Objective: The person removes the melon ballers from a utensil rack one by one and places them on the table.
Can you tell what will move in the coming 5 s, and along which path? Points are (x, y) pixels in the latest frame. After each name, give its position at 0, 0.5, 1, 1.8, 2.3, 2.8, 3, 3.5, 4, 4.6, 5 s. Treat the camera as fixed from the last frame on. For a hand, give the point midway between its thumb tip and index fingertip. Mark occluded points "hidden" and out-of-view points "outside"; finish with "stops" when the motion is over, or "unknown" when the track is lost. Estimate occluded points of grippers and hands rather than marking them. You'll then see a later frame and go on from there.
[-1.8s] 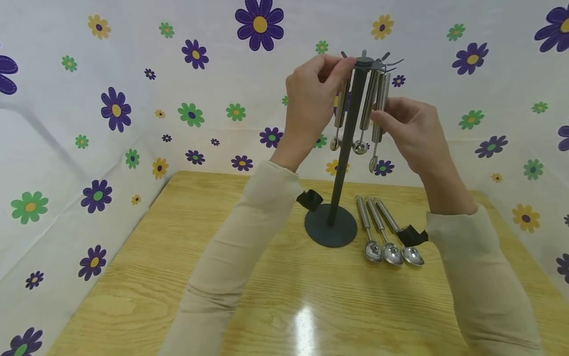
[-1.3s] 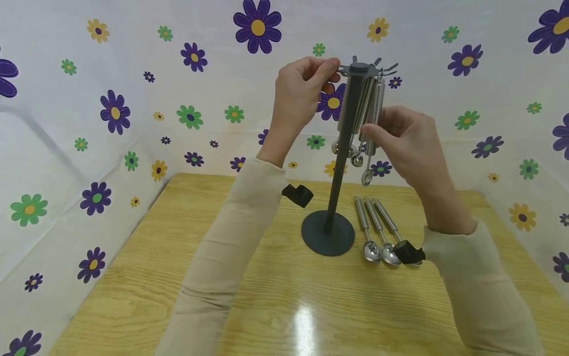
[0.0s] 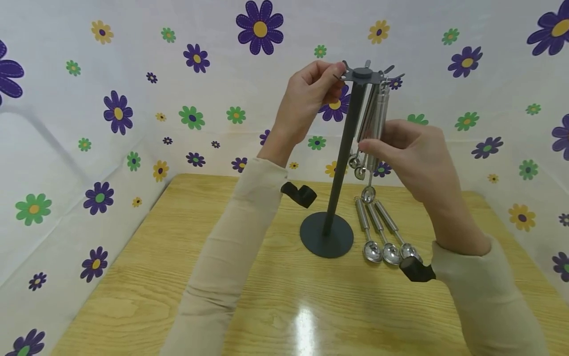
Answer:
steel melon baller: (376, 141) (390, 141) (384, 172) (389, 197) (407, 212) (425, 221) (428, 223) (427, 226) (423, 229) (418, 229) (416, 230)
right hand: (361, 140) (376, 144) (374, 173) (378, 201) (393, 206) (412, 210) (414, 211) (414, 215) (412, 218) (408, 218) (406, 219)

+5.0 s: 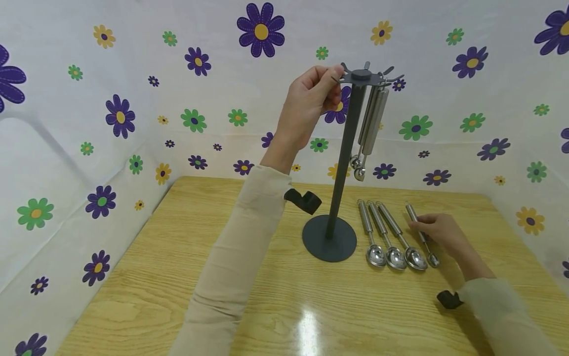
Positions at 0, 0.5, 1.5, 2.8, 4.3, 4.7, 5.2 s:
steel melon baller: (373, 133) (373, 133) (373, 133) (373, 133) (389, 128) (402, 142) (403, 188)
right hand: (410, 221) (409, 221) (413, 211) (380, 128) (383, 120) (395, 133) (396, 176)

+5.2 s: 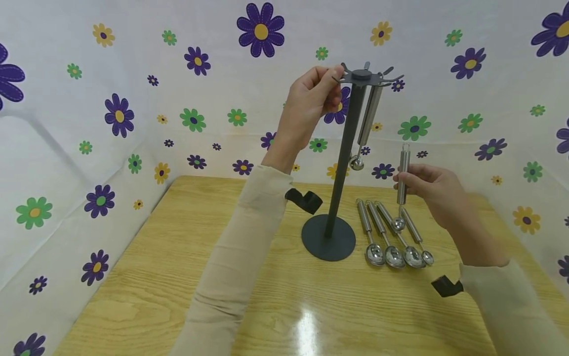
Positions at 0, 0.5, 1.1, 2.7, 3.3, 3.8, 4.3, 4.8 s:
steel melon baller: (402, 188) (414, 212) (443, 226) (432, 232) (436, 234) (441, 234) stops
left hand: (339, 81) (339, 81) (338, 81) (338, 81) (339, 82) (339, 82) (340, 81) (328, 74)
right hand: (395, 176) (405, 199) (429, 210) (420, 217) (419, 218) (423, 218) (422, 204) (397, 166)

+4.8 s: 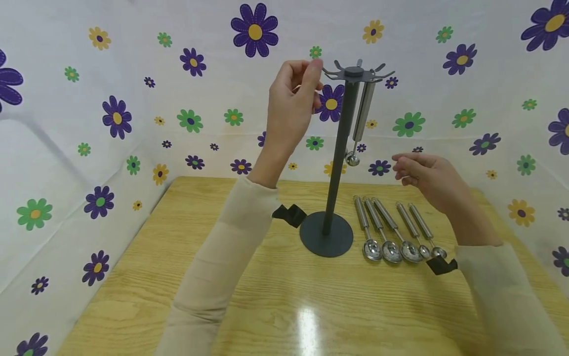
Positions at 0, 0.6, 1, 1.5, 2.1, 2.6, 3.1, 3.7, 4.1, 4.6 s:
steel melon baller: (361, 121) (361, 121) (360, 124) (369, 130) (379, 130) (404, 128) (416, 179) (418, 209) (425, 217) (441, 221)
left hand: (320, 72) (338, 78) (340, 81) (330, 78) stops
right hand: (392, 162) (367, 107) (357, 111) (359, 123) (368, 125) (391, 127) (404, 170) (403, 200) (410, 205) (427, 205)

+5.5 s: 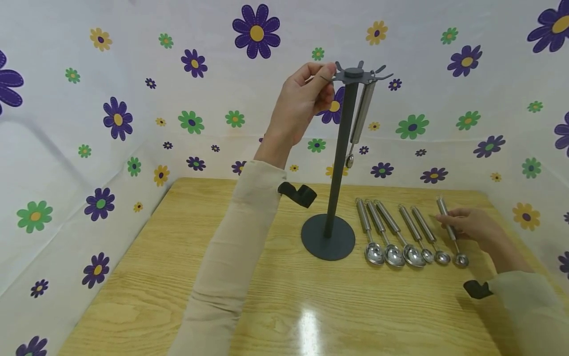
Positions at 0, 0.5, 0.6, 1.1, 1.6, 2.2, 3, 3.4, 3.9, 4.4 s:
right hand: (435, 217) (434, 219) (433, 219) (431, 221) (438, 217) (413, 192) (369, 140) (364, 114) (354, 117) (354, 120)

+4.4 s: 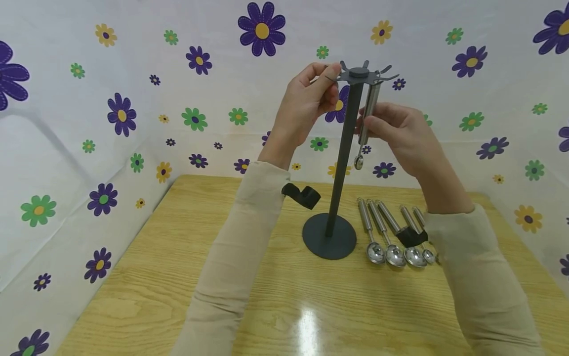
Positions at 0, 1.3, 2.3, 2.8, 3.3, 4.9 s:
steel melon baller: (366, 127) (422, 189) (429, 210) (449, 224) (466, 228) hidden
right hand: (359, 119) (413, 180) (419, 200) (439, 208) (454, 215) unknown

